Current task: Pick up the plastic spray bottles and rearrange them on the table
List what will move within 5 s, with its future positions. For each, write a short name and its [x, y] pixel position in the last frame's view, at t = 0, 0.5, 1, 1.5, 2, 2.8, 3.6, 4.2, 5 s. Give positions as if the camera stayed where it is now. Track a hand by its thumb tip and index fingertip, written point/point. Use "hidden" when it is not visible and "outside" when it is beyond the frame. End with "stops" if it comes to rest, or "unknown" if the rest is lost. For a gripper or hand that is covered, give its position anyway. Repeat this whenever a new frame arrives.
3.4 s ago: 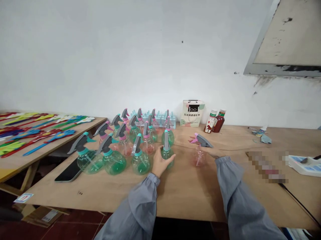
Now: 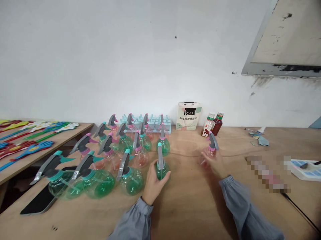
pink spray bottle with pink trigger: [211, 153] [225, 136] stops
green spray bottle with teal trigger: [161, 166] [163, 166] [166, 167] [181, 173] [189, 171] [190, 167] [190, 169] [189, 168] [240, 164]
green spray bottle with pink trigger: [164, 143] [164, 143] [164, 143] [164, 143] [163, 142] [162, 161] stops
left hand: [168, 170]/[159, 161] [169, 172]/[161, 162] [168, 173]/[162, 161] [168, 167]/[163, 156] [170, 147]/[159, 140] [169, 167]/[158, 157] stops
right hand: [203, 152]/[207, 146] [217, 138]/[230, 135] unknown

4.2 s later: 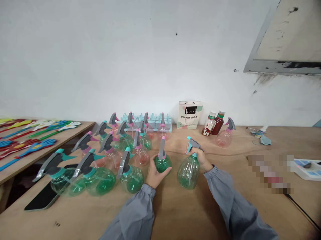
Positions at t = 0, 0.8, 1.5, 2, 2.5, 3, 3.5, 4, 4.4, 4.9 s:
green spray bottle with teal trigger: [189, 167] [241, 163] [239, 155] [237, 149] stops
green spray bottle with pink trigger: [162, 160] [163, 160] [163, 160] [166, 161] [186, 172] [191, 173] [194, 170] [191, 169] [188, 169] [186, 170]
pink spray bottle with pink trigger: [163, 129] [163, 129] [163, 129] [163, 129] [163, 129] [164, 130] [171, 146] [159, 160] stops
left hand: [169, 166]/[158, 155] [169, 167]/[159, 156] [170, 168]/[159, 156] [171, 168]/[161, 157] [182, 172]/[177, 162] [167, 131]/[157, 128] [174, 146]/[163, 142] [166, 163]/[157, 154] stops
right hand: [189, 151]/[186, 151] [237, 152]/[239, 148] unknown

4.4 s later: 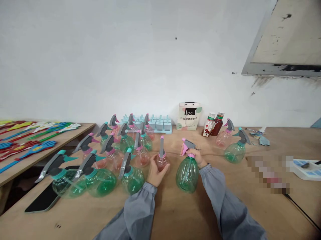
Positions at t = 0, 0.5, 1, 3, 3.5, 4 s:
green spray bottle with pink trigger: [188, 170] [187, 170] [186, 170] hidden [253, 170] [253, 170]
pink spray bottle with pink trigger: [161, 159] [162, 159] [161, 159] [162, 159] [164, 161] [176, 173]
left hand: [167, 164]/[157, 155] [167, 164]/[158, 155] [167, 164]/[157, 155] [167, 164]/[158, 155] [169, 166]/[160, 156] [181, 183]/[174, 163]

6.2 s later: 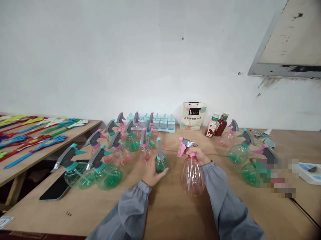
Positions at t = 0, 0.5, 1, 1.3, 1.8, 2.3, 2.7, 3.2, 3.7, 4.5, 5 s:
pink spray bottle with pink trigger: [192, 173] [192, 173] [203, 155] [208, 148] [213, 140] [215, 138] stops
green spray bottle with teal trigger: [161, 161] [161, 161] [161, 160] [161, 161] [161, 160] [161, 161] [163, 162] [172, 166] [181, 169] stops
pink spray bottle with pink trigger: [146, 150] [146, 150] [146, 150] [146, 150] [146, 150] [146, 150] [146, 150] [146, 150] [146, 150] [152, 153] [152, 153]
left hand: [165, 167]/[159, 154] [165, 167]/[158, 154] [165, 167]/[158, 154] [165, 167]/[159, 154] [165, 168]/[159, 154] [165, 167]/[159, 154] [164, 168]/[161, 154] [172, 178]/[169, 157] [149, 155]/[130, 146] [156, 159]/[145, 149] [156, 159]/[145, 149]

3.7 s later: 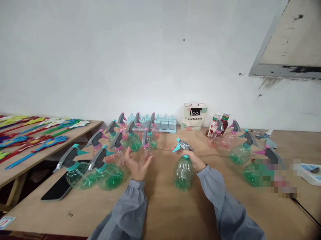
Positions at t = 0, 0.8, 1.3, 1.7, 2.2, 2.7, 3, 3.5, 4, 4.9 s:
green spray bottle with teal trigger: [183, 169] [187, 169] [186, 169] [186, 168] [186, 167] [204, 154] [217, 155] [223, 151] stops
pink spray bottle with pink trigger: [146, 151] [154, 154] [154, 154] [155, 153] [154, 154] [155, 154] [155, 153] [155, 154] [157, 155] [181, 167]
left hand: [151, 155]/[132, 146] [158, 159]/[147, 149] [158, 159]/[147, 149] [158, 159]/[146, 149] [158, 159]/[146, 149] [158, 159]/[146, 149] [158, 159]/[147, 149] [158, 159]/[147, 149] [161, 160]/[152, 150] unknown
right hand: [179, 152]/[173, 147] [184, 151]/[181, 150] [184, 151]/[181, 151] [185, 151]/[181, 150] [184, 149]/[183, 151] [205, 140]/[203, 139] [216, 146]/[220, 143] [217, 150]/[231, 146] [214, 157]/[222, 152] [180, 149]/[177, 147]

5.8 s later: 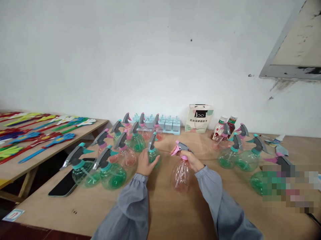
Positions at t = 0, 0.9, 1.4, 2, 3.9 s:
pink spray bottle with pink trigger: [181, 171] [181, 174] [181, 172] [215, 174] [246, 179]
green spray bottle with teal trigger: [152, 154] [151, 154] [152, 154] [153, 154] [169, 163]
left hand: [157, 155]/[152, 148] [157, 155]/[151, 148] [157, 155]/[151, 147] [157, 155]/[151, 147] [170, 165]/[166, 153]
right hand: [180, 155]/[177, 154] [180, 156]/[178, 155] [181, 155]/[179, 154] [211, 154]/[209, 149] [203, 165]/[216, 156]

